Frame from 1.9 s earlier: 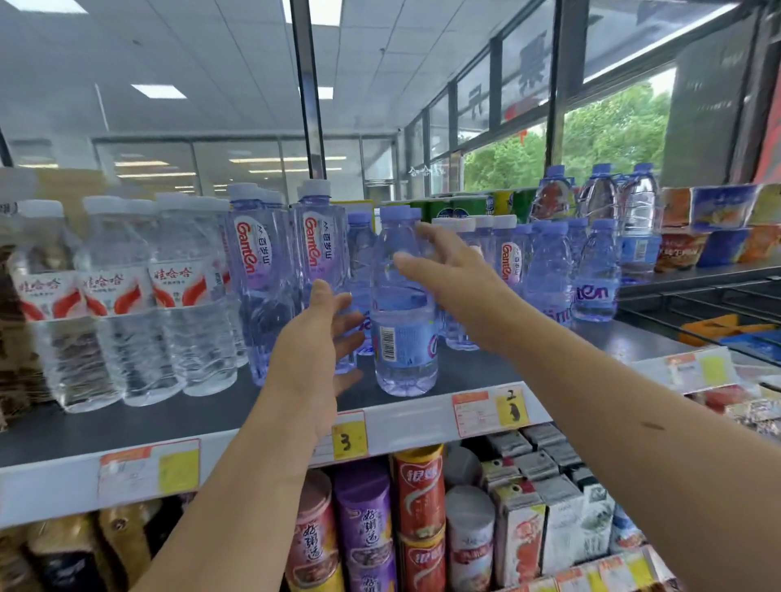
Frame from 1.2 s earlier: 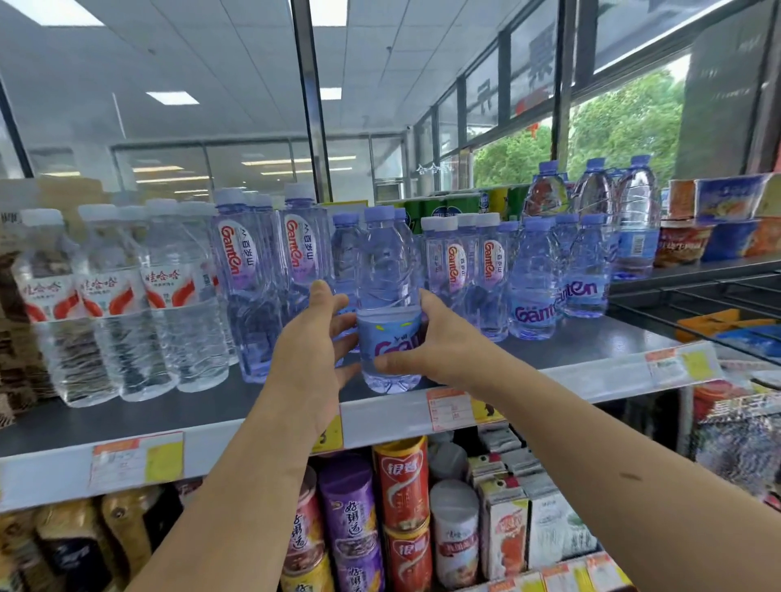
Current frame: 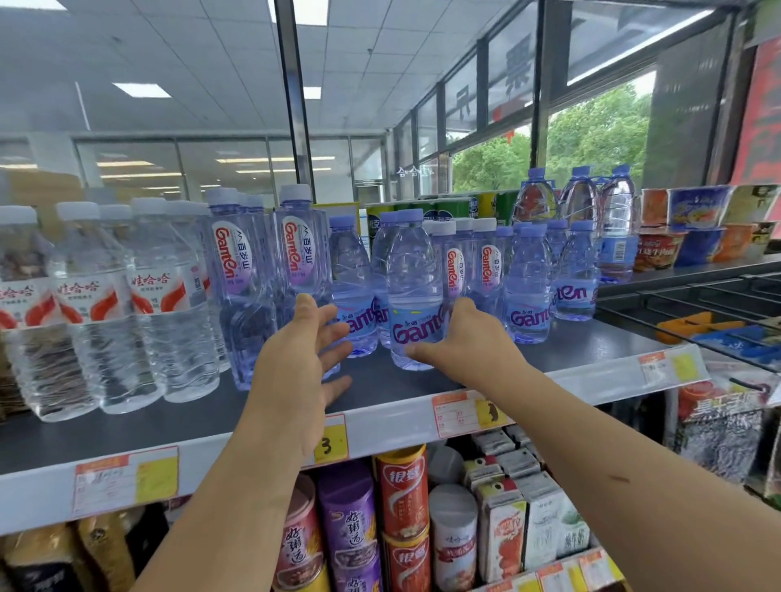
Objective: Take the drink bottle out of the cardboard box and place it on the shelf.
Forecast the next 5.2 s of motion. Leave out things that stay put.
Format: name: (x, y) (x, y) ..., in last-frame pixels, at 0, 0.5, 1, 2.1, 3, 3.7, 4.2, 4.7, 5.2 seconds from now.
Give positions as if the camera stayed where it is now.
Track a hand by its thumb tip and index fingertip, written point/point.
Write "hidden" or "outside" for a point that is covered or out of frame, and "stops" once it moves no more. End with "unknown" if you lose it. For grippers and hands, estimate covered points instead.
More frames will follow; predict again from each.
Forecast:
clear red-label water bottle: outside outside outside outside outside outside outside (26, 382) outside
left hand: (305, 294)/(343, 307) (354, 401)/(391, 410) outside outside outside outside outside outside outside
right hand: (404, 345)/(448, 318) (449, 431)/(463, 404) outside outside outside outside unknown

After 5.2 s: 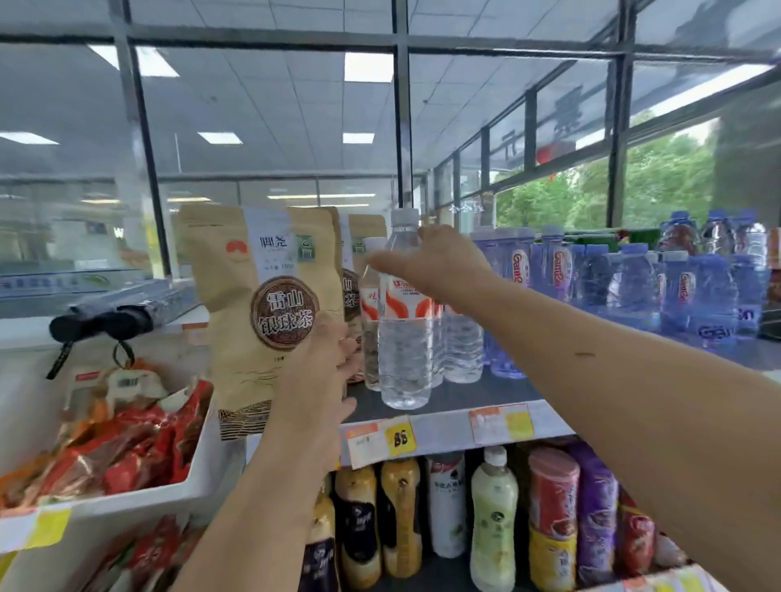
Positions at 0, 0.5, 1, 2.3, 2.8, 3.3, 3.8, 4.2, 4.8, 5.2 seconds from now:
clear red-label water bottle: (405, 312) (399, 327) (399, 326) (385, 325) stops
left hand: (328, 313)/(355, 326) (328, 319)/(354, 330) (336, 325)/(362, 332) (344, 324)/(376, 330) (348, 330)/(373, 339) (577, 584)/(577, 579) outside outside outside outside
right hand: (372, 252)/(410, 255) (384, 368)/(395, 348) (378, 367)/(398, 345) (367, 368)/(397, 347) (400, 369)/(430, 335) outside/(621, 568) outside outside outside outside

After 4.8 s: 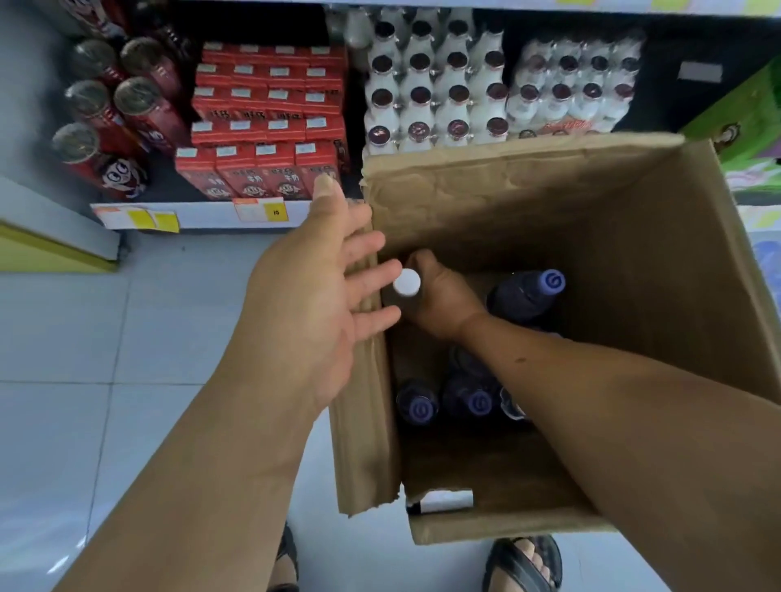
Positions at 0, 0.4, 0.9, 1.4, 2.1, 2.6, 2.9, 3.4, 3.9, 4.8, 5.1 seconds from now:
clear red-label water bottle: (402, 290) (595, 167) hidden hidden hidden hidden hidden hidden hidden hidden hidden
right hand: (391, 310)/(410, 274) (528, 231)/(592, 84) unknown

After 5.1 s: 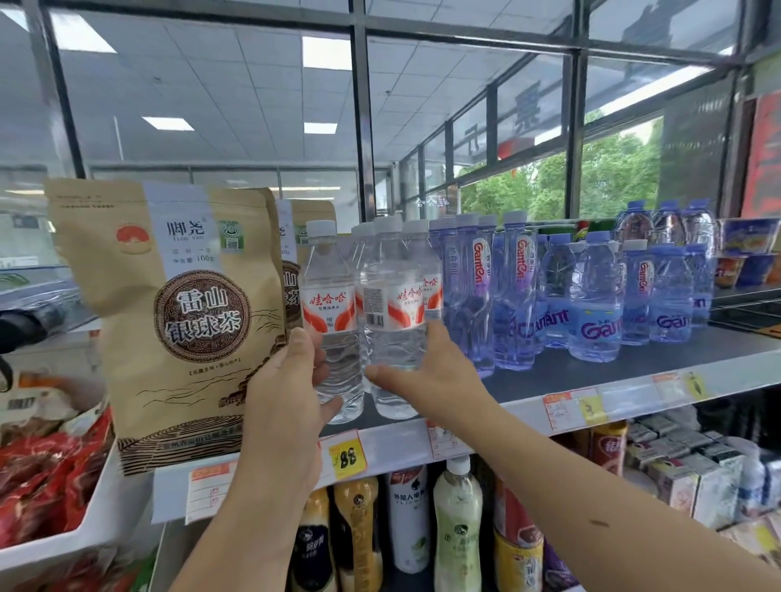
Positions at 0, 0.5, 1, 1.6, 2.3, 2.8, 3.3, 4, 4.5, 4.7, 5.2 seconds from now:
left hand: (299, 326)/(329, 328) (289, 324)/(335, 327) (293, 324)/(323, 318) (524, 497)/(519, 486) outside outside outside outside outside outside outside
right hand: (367, 364)/(414, 325) (369, 370)/(412, 329) (367, 371)/(403, 331) (567, 538)/(557, 466) outside outside outside outside outside outside outside

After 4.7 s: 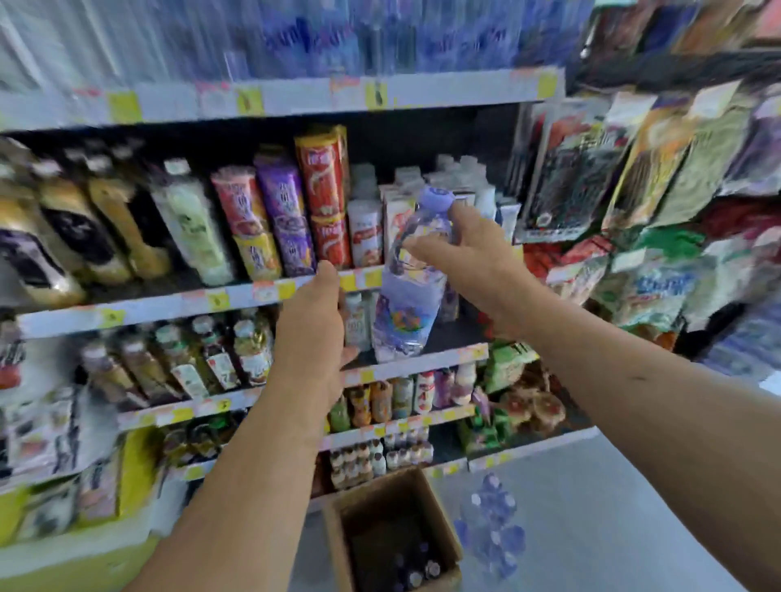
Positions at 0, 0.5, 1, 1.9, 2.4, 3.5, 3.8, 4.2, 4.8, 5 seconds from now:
blue Ganten water bottle: (412, 278) (396, 76) outside outside outside outside outside hidden hidden hidden
left hand: (324, 260)/(346, 273) (275, 40)/(313, 65) outside outside outside/(250, 3) outside/(266, 14) outside/(258, 9) (309, 266)/(333, 282) (353, 484)/(365, 496) (359, 504)/(369, 516)
right hand: (410, 235)/(418, 218) outside outside outside (299, 50)/(317, 64) (287, 50)/(308, 62) (284, 62)/(301, 73) (359, 306)/(364, 308) (394, 489)/(396, 487) (401, 525)/(404, 518)

